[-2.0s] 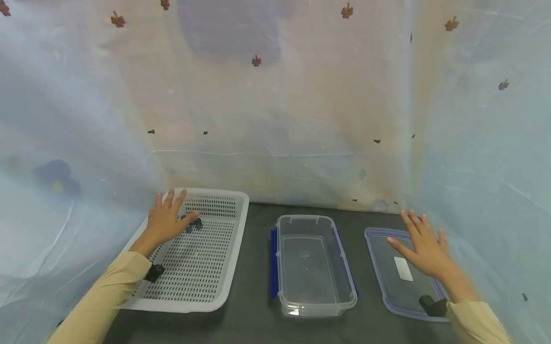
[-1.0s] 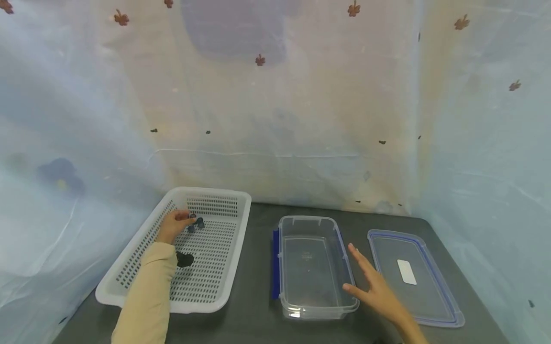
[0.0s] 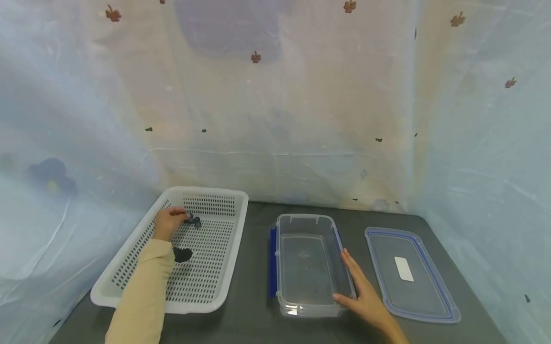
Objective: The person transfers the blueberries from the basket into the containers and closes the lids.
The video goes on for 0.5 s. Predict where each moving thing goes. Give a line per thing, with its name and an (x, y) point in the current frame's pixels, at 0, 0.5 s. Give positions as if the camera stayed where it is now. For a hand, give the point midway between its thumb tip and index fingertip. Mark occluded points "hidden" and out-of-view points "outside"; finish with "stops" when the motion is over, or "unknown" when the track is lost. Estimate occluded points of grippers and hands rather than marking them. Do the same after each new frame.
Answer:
blueberry: (189, 216) (202, 194)
left hand: (181, 215) (197, 193)

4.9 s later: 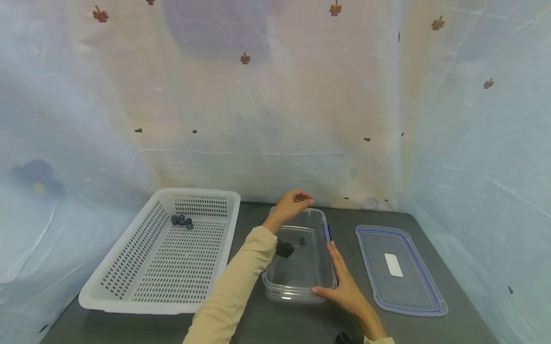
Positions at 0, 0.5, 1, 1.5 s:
left hand: (309, 201) (280, 187) (241, 180) (204, 187)

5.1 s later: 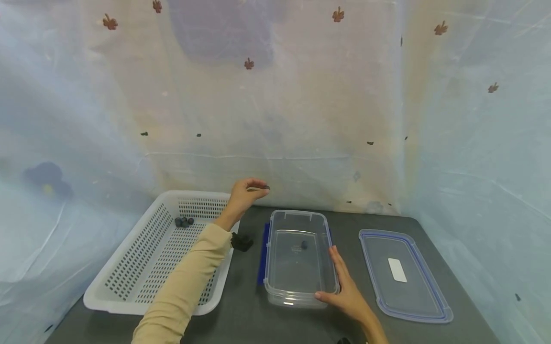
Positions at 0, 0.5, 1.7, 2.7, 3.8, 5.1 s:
blueberry: (267, 188) (297, 198) (308, 221) (301, 239) stops
left hand: (264, 188) (294, 198) (305, 222) (298, 238) (304, 220) (258, 189)

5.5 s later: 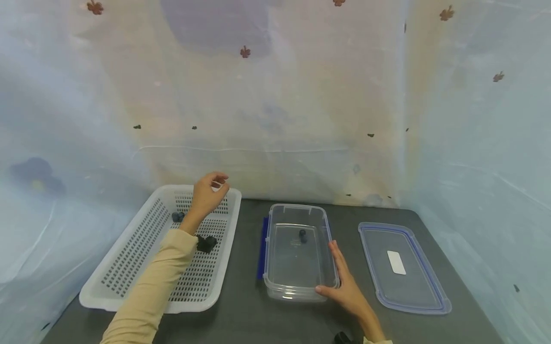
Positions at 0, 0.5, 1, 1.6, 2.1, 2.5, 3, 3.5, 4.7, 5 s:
blueberry: hidden hidden hidden (182, 219) (183, 218) (189, 209) (198, 195) (215, 188) (292, 191) (301, 196)
left hand: (223, 181) (192, 196) (177, 212) (177, 221) (178, 222) (183, 210) (191, 195) (209, 189) (288, 191) (297, 196)

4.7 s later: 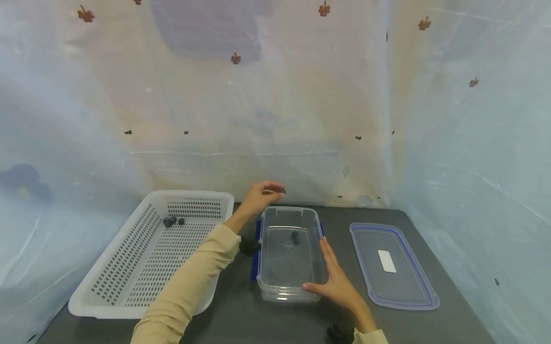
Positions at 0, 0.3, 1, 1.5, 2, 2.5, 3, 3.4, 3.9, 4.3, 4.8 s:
blueberry: (283, 192) (292, 197) (298, 212) (291, 223) (290, 235) stops
left hand: (280, 193) (289, 198) (294, 214) (289, 226) (288, 236) (288, 234) (295, 216) (295, 204) (273, 192) (235, 186) (188, 185)

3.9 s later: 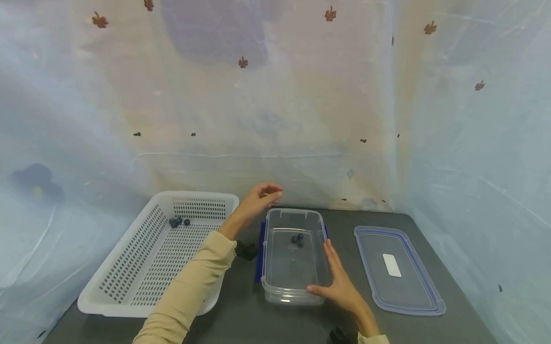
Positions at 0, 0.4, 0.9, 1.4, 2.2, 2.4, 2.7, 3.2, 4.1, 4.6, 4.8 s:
blueberry: (187, 222) (187, 222) (187, 222) (187, 222) (187, 221) (187, 222) (187, 223) (192, 211) (211, 190) (232, 185) (245, 185)
left hand: (278, 193) (241, 187) (194, 186) (177, 205) (182, 222) (181, 226) (181, 227) (186, 214) (206, 190) (229, 186) (243, 187)

